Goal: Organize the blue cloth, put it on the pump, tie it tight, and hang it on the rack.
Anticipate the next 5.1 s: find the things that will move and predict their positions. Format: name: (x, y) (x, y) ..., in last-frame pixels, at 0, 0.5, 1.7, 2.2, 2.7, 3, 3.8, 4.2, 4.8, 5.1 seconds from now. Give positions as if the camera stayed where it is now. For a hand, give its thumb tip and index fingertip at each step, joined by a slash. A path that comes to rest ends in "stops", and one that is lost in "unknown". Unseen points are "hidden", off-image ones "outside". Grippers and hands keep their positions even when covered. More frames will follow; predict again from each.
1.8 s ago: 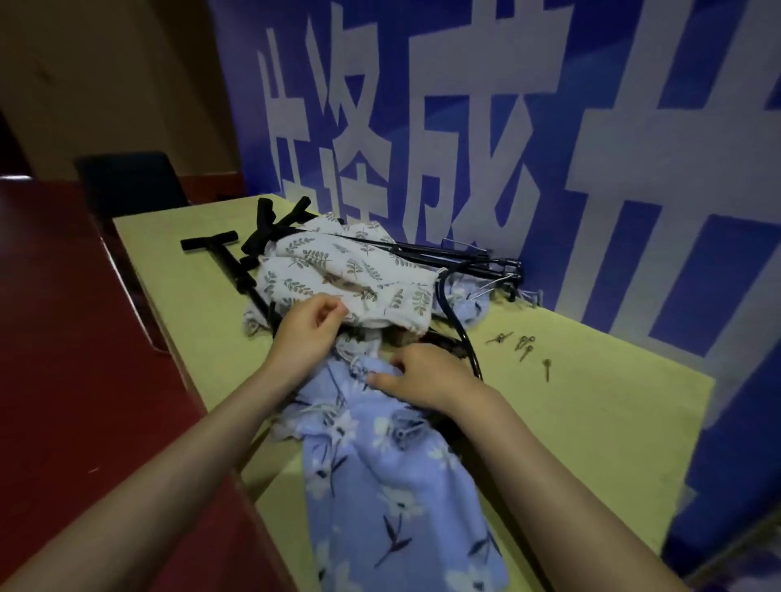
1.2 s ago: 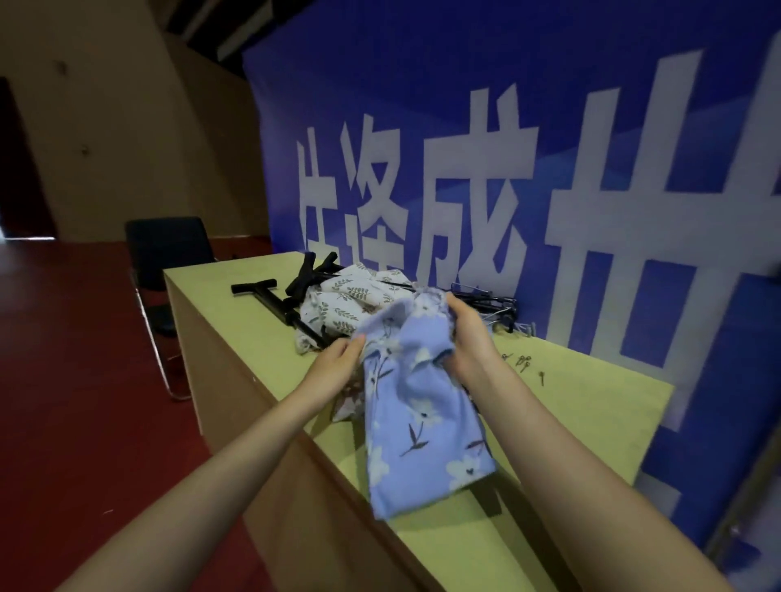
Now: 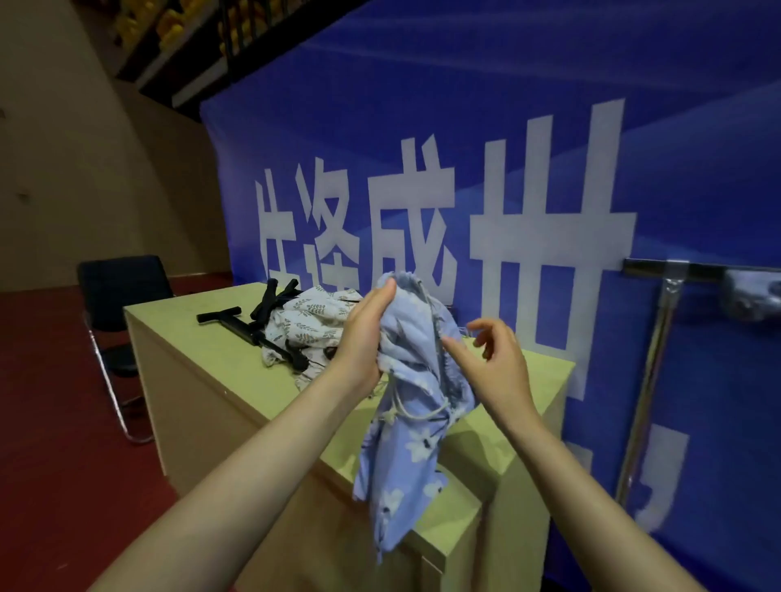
blue floral drawstring bag: (409, 403) (397, 411) (452, 343) (385, 361) (393, 388) (399, 398) (373, 378) (319, 382) (390, 414) (395, 408)
small metal inflation needle: (474, 367) (474, 367) (474, 367) (474, 367) (474, 367) (474, 364) (401, 349) hidden hidden hidden
left hand: (393, 282)/(407, 286) (365, 294)/(386, 301) (360, 299)/(363, 317) (360, 278)/(394, 290) (373, 339)/(385, 347) (398, 348)/(397, 353) (387, 321)/(400, 326) (352, 303)/(357, 277) (365, 338)/(336, 355) (361, 315)/(372, 333)
right hand: (444, 336)/(463, 330) (429, 353)/(427, 365) (477, 302)/(458, 285) (448, 352)/(435, 357) (483, 364)/(477, 364) (474, 363)/(484, 372) (401, 355)/(396, 366) (332, 404)/(337, 410) (407, 355)/(408, 357) (418, 361)/(426, 370)

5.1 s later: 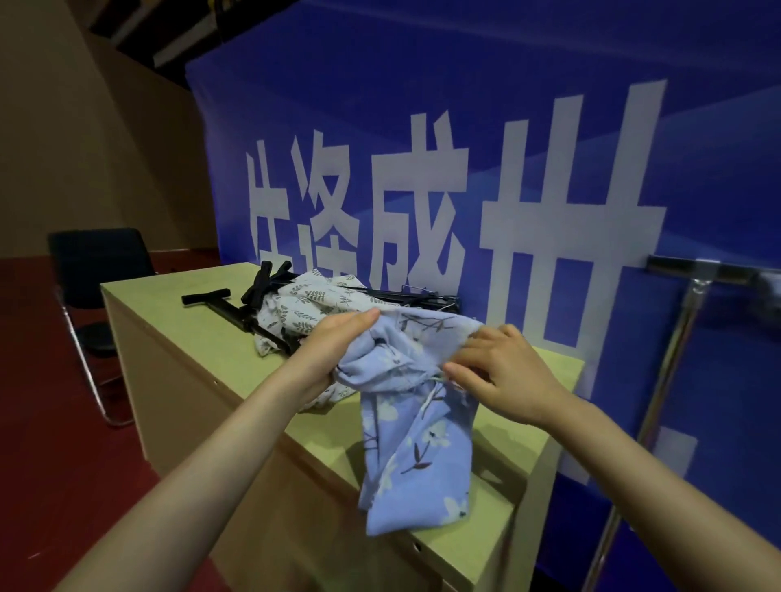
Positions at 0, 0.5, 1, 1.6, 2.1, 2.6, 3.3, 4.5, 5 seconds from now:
blue floral drawstring bag: (417, 415) (443, 378) (442, 428) stops
black hand pump with hose: (244, 320) (244, 320) (244, 320) (247, 323) (261, 304) (276, 333) (274, 341) (278, 339) (267, 329)
white leaf-print cloth bag: (311, 305) (311, 305) (311, 305) (311, 305) (311, 305) (311, 305) (365, 308) (366, 315) (366, 315)
left hand: (377, 308)/(386, 328) (378, 317)/(378, 320) (339, 341)/(342, 344) (250, 379)/(257, 375) (218, 316)/(227, 326) (269, 316)/(272, 325) (262, 324)/(264, 331) (267, 324)/(270, 331) (254, 314)/(260, 315)
right hand: (443, 363)/(445, 370) (471, 329)/(474, 346) (415, 344)/(413, 343) (278, 353)/(300, 350) (316, 287)/(311, 294) (335, 314)/(343, 337) (360, 267)/(357, 244) (324, 230)/(317, 242) (307, 233)/(297, 238)

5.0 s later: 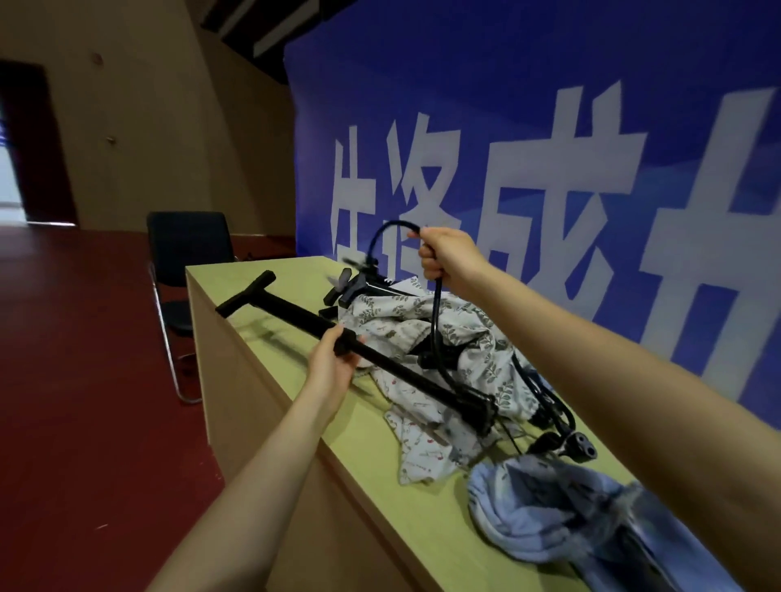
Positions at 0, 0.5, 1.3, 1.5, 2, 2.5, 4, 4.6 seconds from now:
black hand pump with hose: (350, 342) (389, 212) (532, 245) (609, 272) (666, 298) (651, 299) (415, 190) (393, 259)
left hand: (344, 328)/(352, 330) (383, 177)/(402, 188) (479, 200)/(496, 216) (499, 222)/(519, 248) (514, 239)/(533, 256) (547, 252)/(568, 269) (387, 108)/(403, 148) (382, 170)/(403, 223)
right hand: (424, 234)/(409, 239) (438, 224)/(430, 230) (772, 352)/(742, 366) outside outside outside (453, 270)/(463, 292) (535, 136)/(553, 131)

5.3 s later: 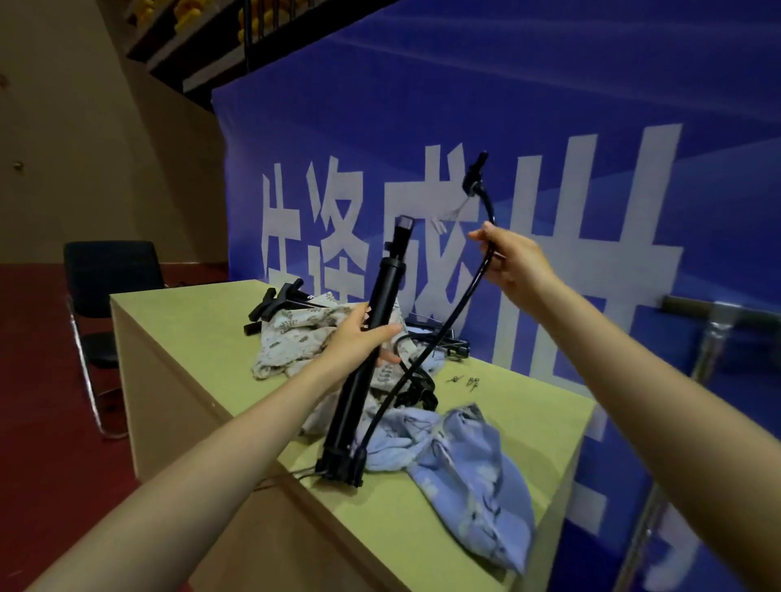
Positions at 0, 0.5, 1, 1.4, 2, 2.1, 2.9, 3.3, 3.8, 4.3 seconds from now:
black hand pump with hose: (370, 348) (388, 396) (396, 403) (398, 410) (408, 384) (423, 360) (447, 341) (478, 343) (509, 337) (501, 347)
left hand: (400, 323)/(390, 314) (435, 345)/(433, 347) (448, 341)/(447, 358) (450, 351)/(440, 368) (434, 338)/(445, 364) (406, 340)/(411, 367) (367, 334)/(370, 347) (406, 356)/(406, 364) (426, 368)/(428, 369) (381, 424)/(352, 442)
right hand: (481, 223)/(467, 236) (498, 247)/(499, 256) (504, 273)/(502, 282) (497, 280)/(495, 297) (494, 302)/(494, 317) (513, 298)/(512, 313) (561, 310)/(557, 318) (603, 312)/(601, 316) (473, 338)/(472, 347) (468, 358)/(459, 364)

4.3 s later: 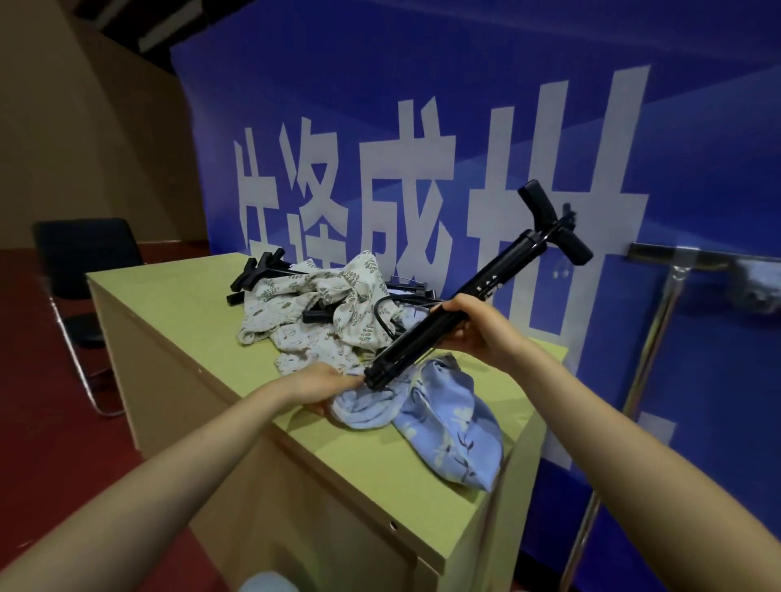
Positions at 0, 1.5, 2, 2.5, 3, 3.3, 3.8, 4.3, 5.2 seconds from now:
blue floral drawstring bag: (437, 417) (405, 373) (419, 349) (428, 336) (437, 350) (440, 337) (438, 343) (457, 349) (471, 322)
black hand pump with hose: (470, 297) (408, 286) (403, 275) (405, 263) (447, 279) (431, 237) (420, 206) (437, 220) (465, 194)
left hand: (360, 376)/(332, 393) (379, 174)/(385, 195) (370, 182)/(376, 198) (372, 175)/(380, 198) (426, 174)/(437, 203) (394, 179)/(408, 196) (412, 151)/(401, 191) (417, 152)/(449, 182) (452, 174)/(455, 172)
right hand: (439, 308)/(431, 315) (440, 267)/(431, 297) (469, 274)/(472, 286) (510, 241)/(509, 244) (464, 231)/(448, 223) (443, 242)/(447, 231) (439, 253)/(431, 250) (420, 249)/(446, 194) (489, 203)/(495, 216)

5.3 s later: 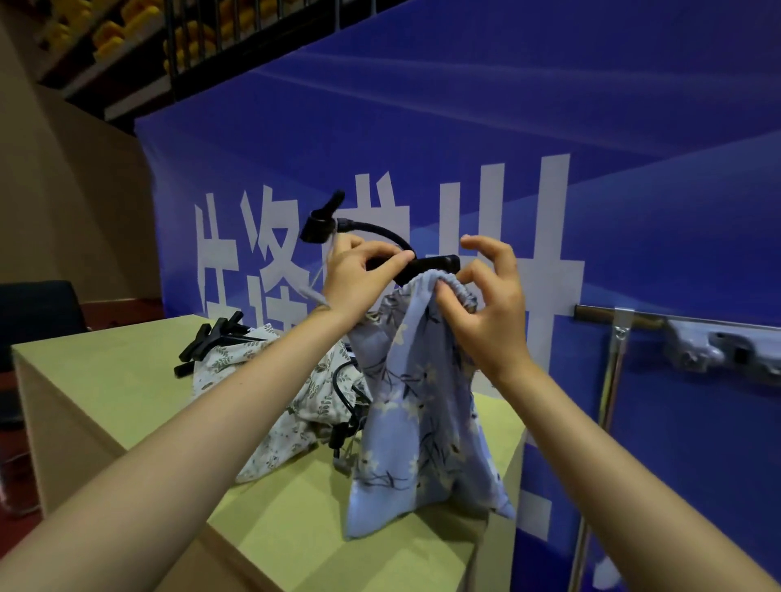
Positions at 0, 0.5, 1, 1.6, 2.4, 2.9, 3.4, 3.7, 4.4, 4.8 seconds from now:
blue floral drawstring bag: (421, 413) (425, 397) (421, 392) (392, 387) (390, 405) (390, 423) (393, 426) (389, 422) (389, 419) (378, 422)
black hand pump with hose: (417, 269) (426, 262) (426, 260) (409, 259) (361, 257) (360, 276) (348, 280) (351, 277) (388, 275) (371, 265)
left hand: (408, 251)/(406, 255) (404, 300)/(398, 299) (366, 258)/(380, 266) (357, 249)/(374, 251) (361, 240)/(361, 257) (341, 237)/(343, 272) (327, 242)/(329, 279) (327, 247)/(337, 272) (368, 250)/(367, 253) (366, 239)/(369, 246)
right hand: (444, 275)/(455, 288) (451, 266)/(467, 261) (460, 266)/(451, 259) (438, 269)/(431, 265) (395, 264)/(400, 248) (411, 302)/(433, 316) (466, 269)/(465, 270) (471, 220)/(471, 233) (391, 250)/(386, 266) (377, 245)/(383, 264)

